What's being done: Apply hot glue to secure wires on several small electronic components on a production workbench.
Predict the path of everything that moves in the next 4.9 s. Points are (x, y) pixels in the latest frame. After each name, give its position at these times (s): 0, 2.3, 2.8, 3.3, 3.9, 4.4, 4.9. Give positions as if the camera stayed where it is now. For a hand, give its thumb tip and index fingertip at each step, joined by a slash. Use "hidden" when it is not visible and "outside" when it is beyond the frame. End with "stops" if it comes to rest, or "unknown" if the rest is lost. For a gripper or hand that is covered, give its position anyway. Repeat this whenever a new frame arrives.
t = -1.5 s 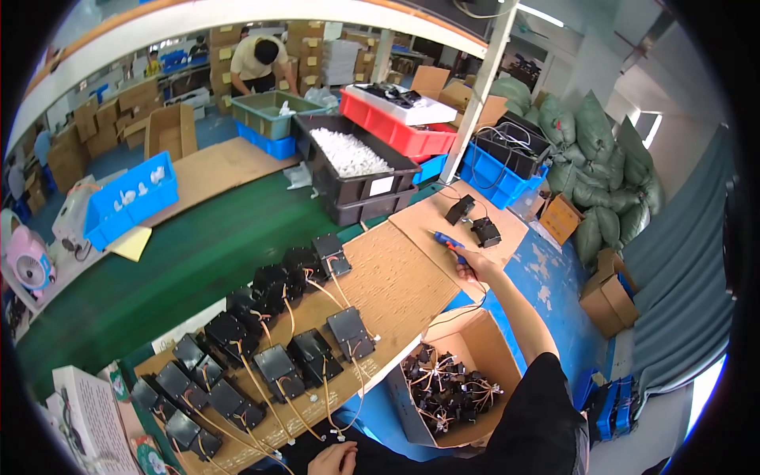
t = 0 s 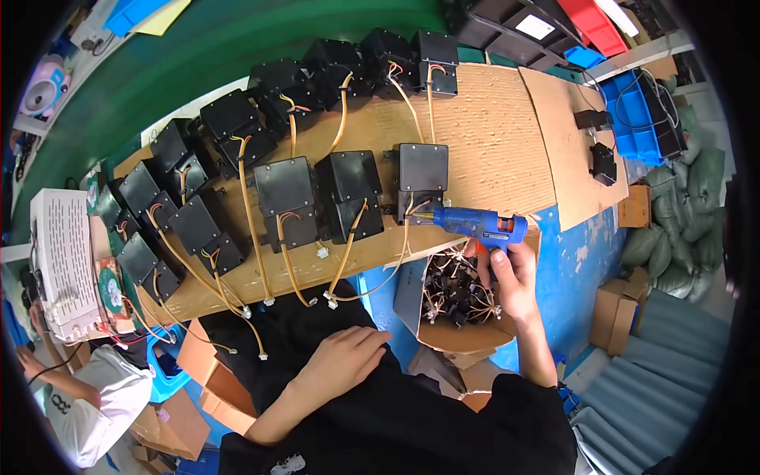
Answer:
blue hot glue gun: (481, 226) (424, 232) (425, 233) (430, 233) (314, 253) (318, 249) (325, 250)
right hand: (489, 255)/(483, 225) (455, 259)/(441, 240) (452, 260)/(440, 238) (459, 264)/(447, 244) (380, 271)/(367, 242) (384, 272)/(373, 242) (387, 272)/(379, 244)

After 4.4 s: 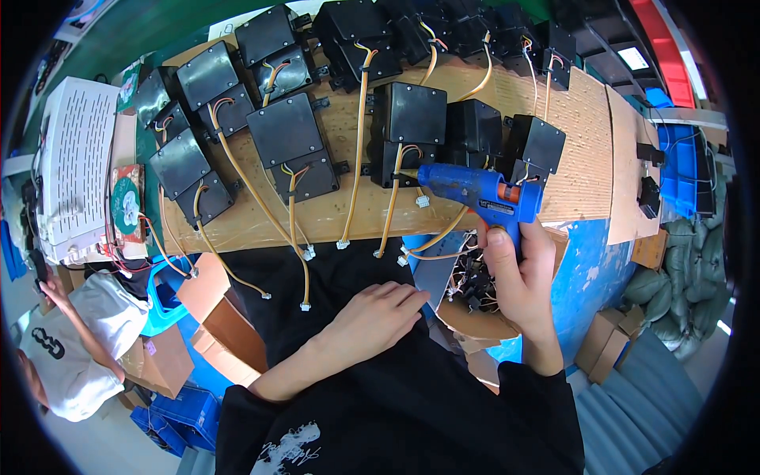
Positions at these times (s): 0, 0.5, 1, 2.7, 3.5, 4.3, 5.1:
blue hot glue gun: (482, 192) (485, 196) (491, 200) (392, 198) (349, 229) (270, 211) (281, 203)
left hand: (413, 313)/(423, 293) (413, 313)/(423, 294) (404, 317)/(413, 298) (383, 315)/(388, 294) (381, 315)/(385, 296) (361, 320)/(361, 305) (359, 316)/(359, 299)
right hand: (490, 236)/(484, 203) (494, 236)/(487, 205) (494, 249)/(490, 208) (405, 248)/(395, 214) (370, 273)/(355, 230) (291, 251)/(282, 227) (302, 248)/(288, 210)

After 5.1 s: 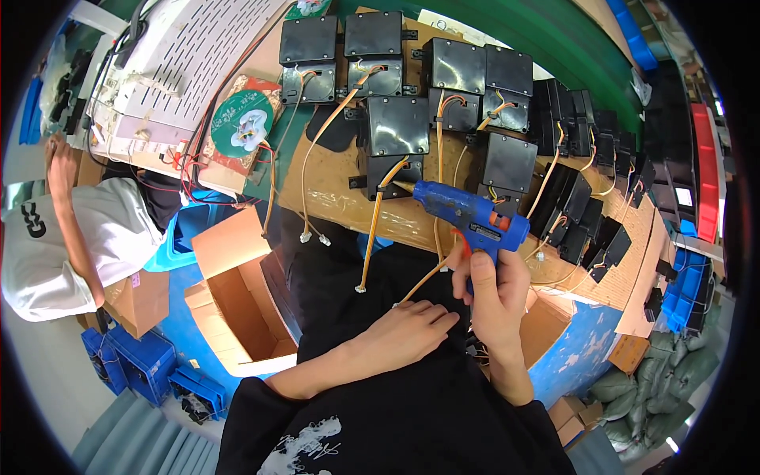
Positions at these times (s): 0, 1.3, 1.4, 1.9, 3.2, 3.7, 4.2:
blue hot glue gun: (473, 215) hidden hidden (630, 255) stops
left hand: (442, 333)/(450, 318) (434, 343)/(447, 325) (425, 352)/(432, 333) (412, 344)/(420, 331) unknown
right hand: (473, 261)/(467, 223) (655, 249)/(651, 232) (626, 274)/(630, 259) (604, 247)/(610, 247) (556, 306)/(557, 299) (544, 336)/(543, 328) (528, 332)/(528, 324)

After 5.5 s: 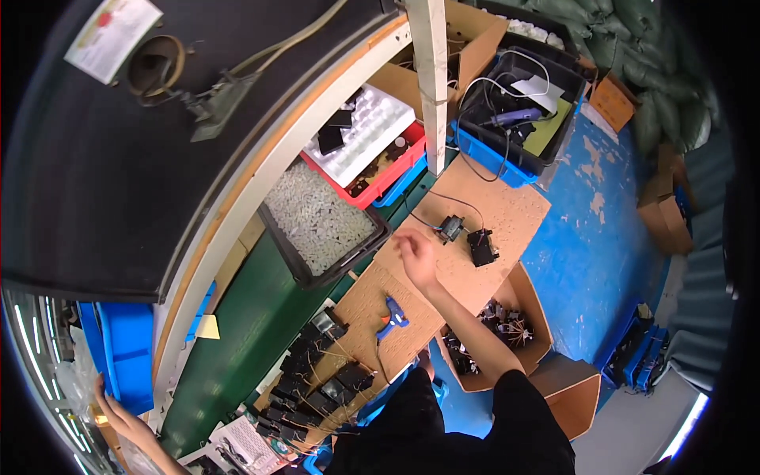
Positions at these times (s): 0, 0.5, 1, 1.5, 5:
white foam tray with black parts: (360, 133) (367, 122) (364, 112) (367, 89) (363, 126)
black crate with cables and tools: (520, 104) (520, 104) (520, 104) (520, 104) (524, 73)
right hand: (405, 241)/(397, 236) (373, 132)/(376, 144) (371, 91)/(367, 100) (380, 55)/(375, 70) (567, 103)/(561, 112)

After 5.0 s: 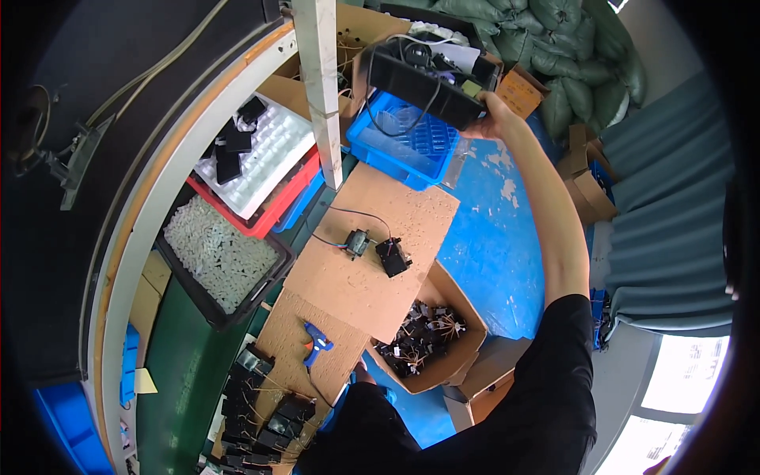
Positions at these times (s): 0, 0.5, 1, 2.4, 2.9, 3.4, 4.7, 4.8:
white foam tray with black parts: (253, 152) (253, 152) (253, 152) (252, 151) (286, 172) (243, 165) (222, 210) (222, 210)
black crate with cables and tools: (427, 76) (424, 101) (405, 123) stops
right hand: (474, 101)/(468, 111) (450, 143)/(459, 150) (367, 301)/(363, 297) (353, 317)/(352, 312) (352, 316)/(352, 313) (356, 314)/(354, 311) (361, 293)/(359, 289) (359, 291)/(357, 284)

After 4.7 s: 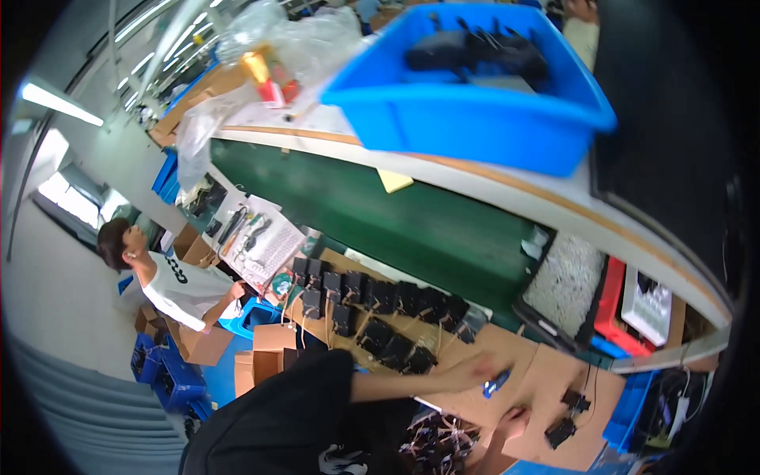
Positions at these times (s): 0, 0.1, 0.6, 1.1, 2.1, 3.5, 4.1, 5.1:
translucent glue stick: hidden hidden hidden hidden hidden hidden (158, 87) (207, 260)
left hand: (491, 379)/(497, 364) (442, 390)/(449, 382) (326, 322)/(329, 315) (289, 333)/(295, 329) (158, 138)/(161, 134) (197, 89)/(201, 83) (173, 107)/(180, 104) (225, 314)/(228, 311)
right hand: (522, 412)/(525, 409) (524, 410)/(528, 406) (456, 357)/(459, 351) (408, 348)/(406, 343) (210, 222)/(207, 220) (299, 313)/(309, 302) (292, 312)/(298, 308) (208, 273)/(209, 280)

